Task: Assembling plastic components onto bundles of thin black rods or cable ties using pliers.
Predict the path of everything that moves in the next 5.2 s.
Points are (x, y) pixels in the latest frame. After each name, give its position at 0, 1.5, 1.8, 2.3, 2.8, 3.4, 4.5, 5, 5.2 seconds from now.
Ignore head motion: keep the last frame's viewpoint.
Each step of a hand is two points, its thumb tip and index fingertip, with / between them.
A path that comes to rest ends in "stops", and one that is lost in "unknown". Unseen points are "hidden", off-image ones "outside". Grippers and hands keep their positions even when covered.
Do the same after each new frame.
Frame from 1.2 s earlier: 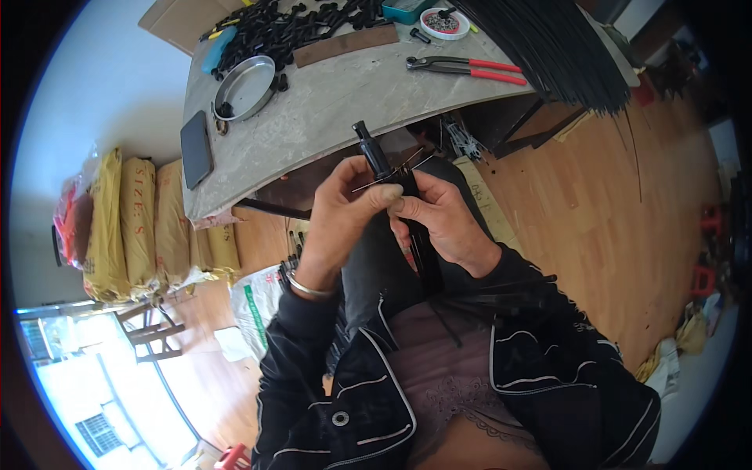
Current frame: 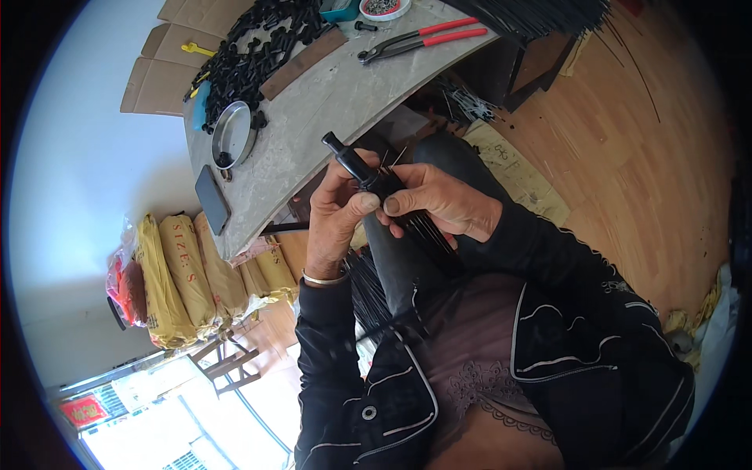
bundle of thin black rods with a wired black plastic hub: (385, 190) (359, 190) (359, 191) (362, 191) stops
left hand: (373, 194)/(371, 164) (362, 190)/(343, 171) (352, 188)/(335, 170) (357, 192)/(342, 173) (357, 192)/(344, 172) (356, 183)/(352, 166) (348, 179)/(366, 157) (335, 170)/(357, 150) (337, 172)/(357, 155)
right hand: (386, 202)/(373, 194) (372, 197)/(384, 201) (368, 201)/(373, 201) (373, 191)/(385, 195) (373, 193)/(382, 198) (369, 197)/(386, 200) (368, 197)/(371, 176) (379, 189)/(388, 173) (376, 184)/(390, 189)

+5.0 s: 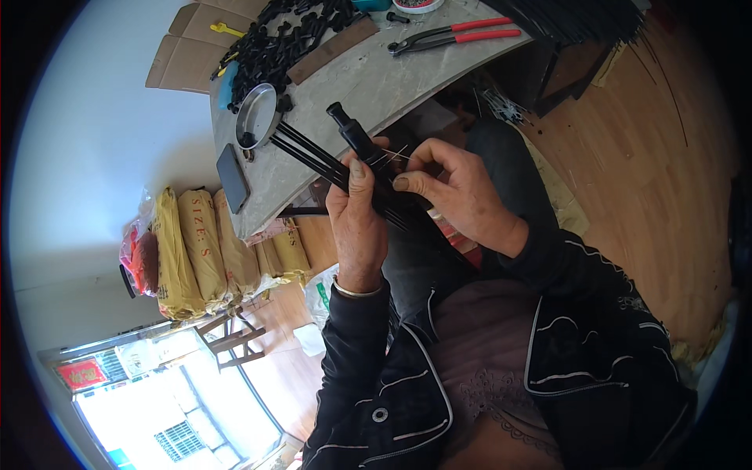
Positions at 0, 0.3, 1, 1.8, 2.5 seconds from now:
bundle of thin black rods with a wired black plastic hub: (381, 179) (382, 179) (372, 186) (372, 187) (366, 191)
left hand: (355, 162)/(380, 143) (357, 164)/(379, 148) (344, 178)/(372, 158) (350, 180)/(386, 162) (340, 180)/(368, 156)
right hand: (398, 185)/(409, 169) (396, 179)/(410, 185) (383, 186)/(377, 162) (376, 191)/(368, 165) (393, 182)/(396, 181)

